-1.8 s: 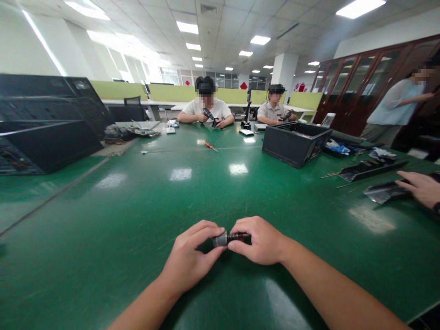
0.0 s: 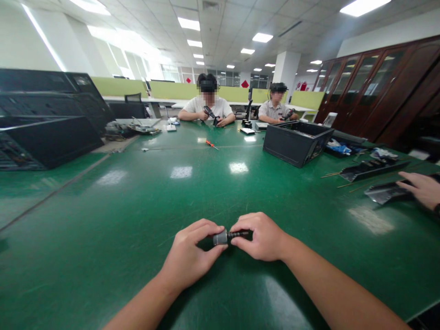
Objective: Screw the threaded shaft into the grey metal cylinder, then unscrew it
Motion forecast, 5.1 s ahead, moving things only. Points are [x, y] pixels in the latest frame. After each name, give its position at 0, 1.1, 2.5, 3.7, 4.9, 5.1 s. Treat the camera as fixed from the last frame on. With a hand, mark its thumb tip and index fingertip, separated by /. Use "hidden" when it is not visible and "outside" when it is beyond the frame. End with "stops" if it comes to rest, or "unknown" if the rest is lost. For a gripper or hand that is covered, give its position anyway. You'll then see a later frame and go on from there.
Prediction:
right hand: [233, 243]/[230, 239] [232, 241]/[230, 240] [233, 240]/[234, 242] [234, 240]/[237, 246] [238, 235]/[241, 239] [239, 234]/[242, 239]

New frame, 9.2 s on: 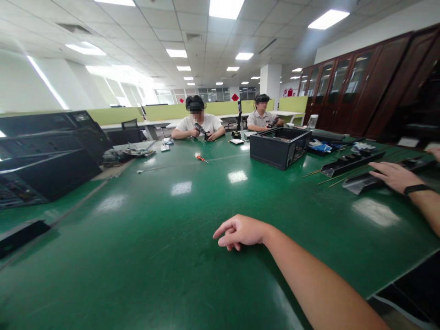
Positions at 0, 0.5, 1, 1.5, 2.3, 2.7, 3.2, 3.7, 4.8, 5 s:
grey metal cylinder: hidden hidden [200, 233] [207, 240] [208, 242] [208, 242] stops
black threaded shaft: hidden hidden [211, 227] [225, 236] stops
right hand: [219, 247]/[213, 241] [218, 249]/[213, 242] [221, 241]/[216, 218] [222, 244]/[216, 235] [218, 245]/[216, 241] [219, 244]/[217, 241] stops

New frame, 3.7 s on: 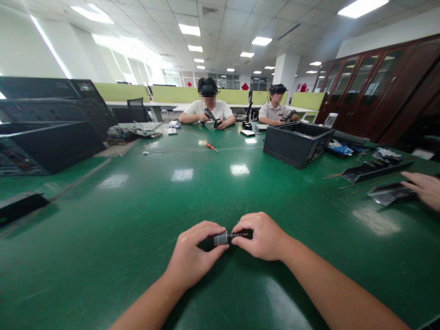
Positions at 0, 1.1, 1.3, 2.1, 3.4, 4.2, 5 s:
grey metal cylinder: [221, 239] [219, 238] [218, 238] [217, 236] [215, 234] [214, 232] [212, 230]
black threaded shaft: [241, 235] [242, 233] [243, 233] [244, 229] [247, 227] [247, 225] [249, 223]
left hand: [226, 243]/[226, 234] [224, 241]/[225, 232] [224, 241]/[225, 232] [222, 238]/[223, 229] [219, 237]/[220, 228] [218, 235]/[220, 227] [217, 234]/[216, 225]
right hand: [233, 242]/[232, 238] [235, 239]/[233, 237] [235, 239]/[233, 237] [237, 236]/[235, 235] [240, 232]/[238, 231] [241, 232]/[239, 230] [244, 229]/[242, 228]

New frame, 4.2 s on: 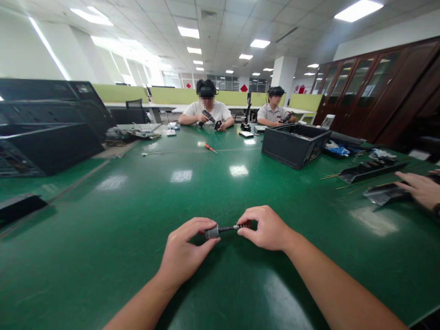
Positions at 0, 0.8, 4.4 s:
grey metal cylinder: [212, 233] [210, 231] [174, 243]
black threaded shaft: [245, 225] [246, 223] [179, 235]
left hand: [216, 235]/[217, 227] [215, 235]/[214, 225] [182, 250]/[178, 234]
right hand: [239, 232]/[237, 230] [242, 230]/[240, 228] [234, 250]/[224, 233]

